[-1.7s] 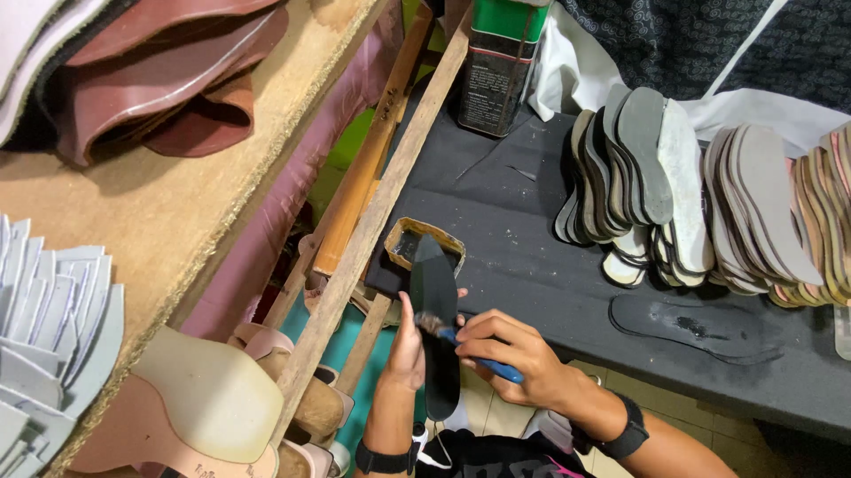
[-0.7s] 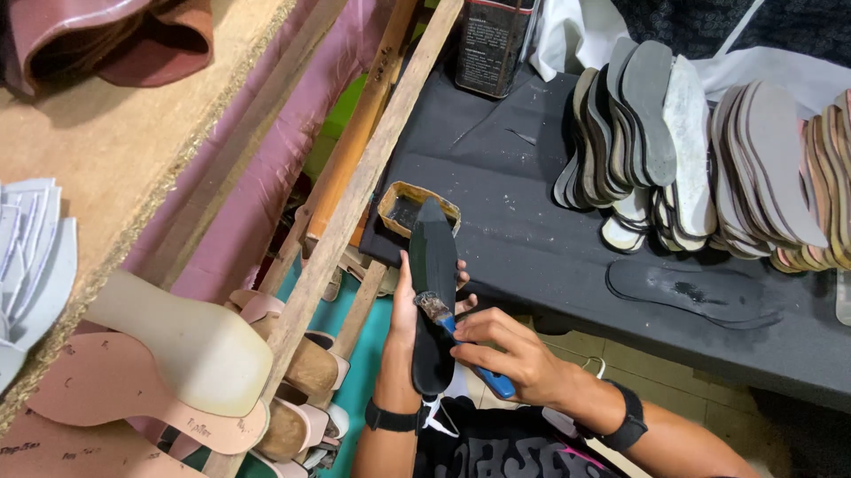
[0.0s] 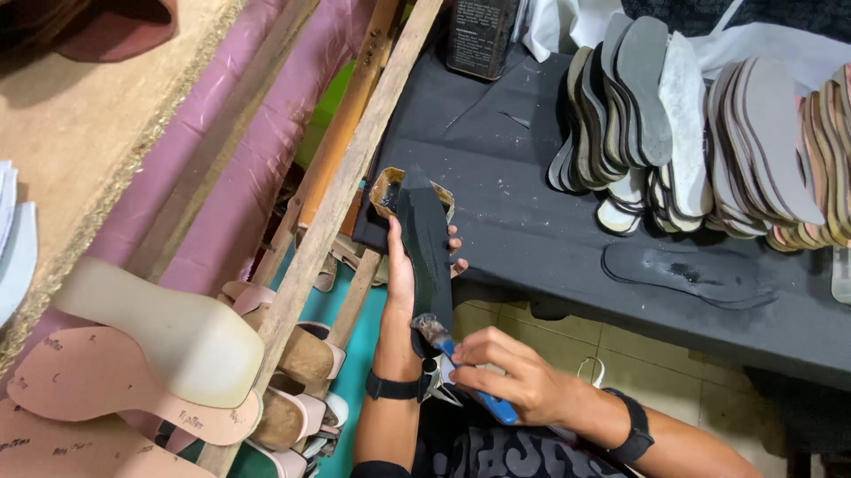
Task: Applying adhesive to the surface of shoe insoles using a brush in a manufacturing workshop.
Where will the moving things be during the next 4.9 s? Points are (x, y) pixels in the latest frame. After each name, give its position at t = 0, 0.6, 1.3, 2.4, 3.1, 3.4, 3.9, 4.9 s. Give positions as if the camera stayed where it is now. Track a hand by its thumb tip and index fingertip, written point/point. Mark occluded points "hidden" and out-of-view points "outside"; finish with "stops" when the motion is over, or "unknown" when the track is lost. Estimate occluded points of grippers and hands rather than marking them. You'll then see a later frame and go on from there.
black shoe insole: (427, 263) (425, 259) (476, 283) (478, 268) (476, 251) (479, 239) (490, 241) (495, 242)
blue-handled glue brush: (464, 369) (495, 378) (535, 251) (574, 298) (548, 337) (537, 329) (555, 320) (547, 350)
left hand: (387, 217)/(440, 217) (380, 215)/(440, 211) (444, 223)/(506, 227) (452, 211)/(511, 210) (448, 194)/(509, 195) (451, 183)/(513, 185) (466, 182)/(528, 188) (472, 183)/(532, 192)
right hand: (465, 389)/(454, 373) (502, 400)/(487, 387) (541, 283)/(526, 261) (577, 316)/(570, 296) (540, 347)/(543, 339) (532, 349)/(530, 335) (554, 325)/(553, 318) (539, 368)/(538, 355)

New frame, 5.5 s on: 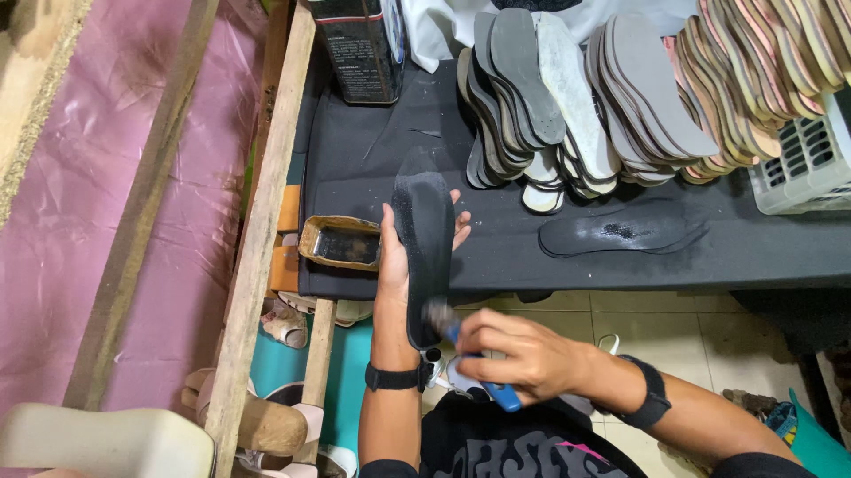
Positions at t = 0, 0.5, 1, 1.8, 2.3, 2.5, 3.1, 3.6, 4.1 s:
black shoe insole: (425, 248) (428, 253) (439, 252) (523, 284) (562, 288) (562, 291) (583, 290) (588, 291) (578, 292)
blue-handled glue brush: (472, 355) (469, 327) (482, 325) (613, 240) (669, 243) (669, 273) (702, 270) (711, 258) (699, 291)
left hand: (384, 202)/(442, 189) (387, 207)/(451, 197) (399, 209)/(465, 201) (495, 233)/(546, 235) (534, 237)/(582, 238) (531, 241)/(573, 235) (553, 240)/(598, 235) (561, 238)/(605, 242) (550, 238)/(590, 235)
right hand: (479, 376)/(464, 364) (477, 347)/(462, 335) (488, 340)/(479, 331) (603, 253)/(605, 241) (657, 255)/(663, 242) (666, 295)/(671, 283) (694, 284)/(700, 272) (703, 280)/(706, 264) (689, 297)/(693, 285)

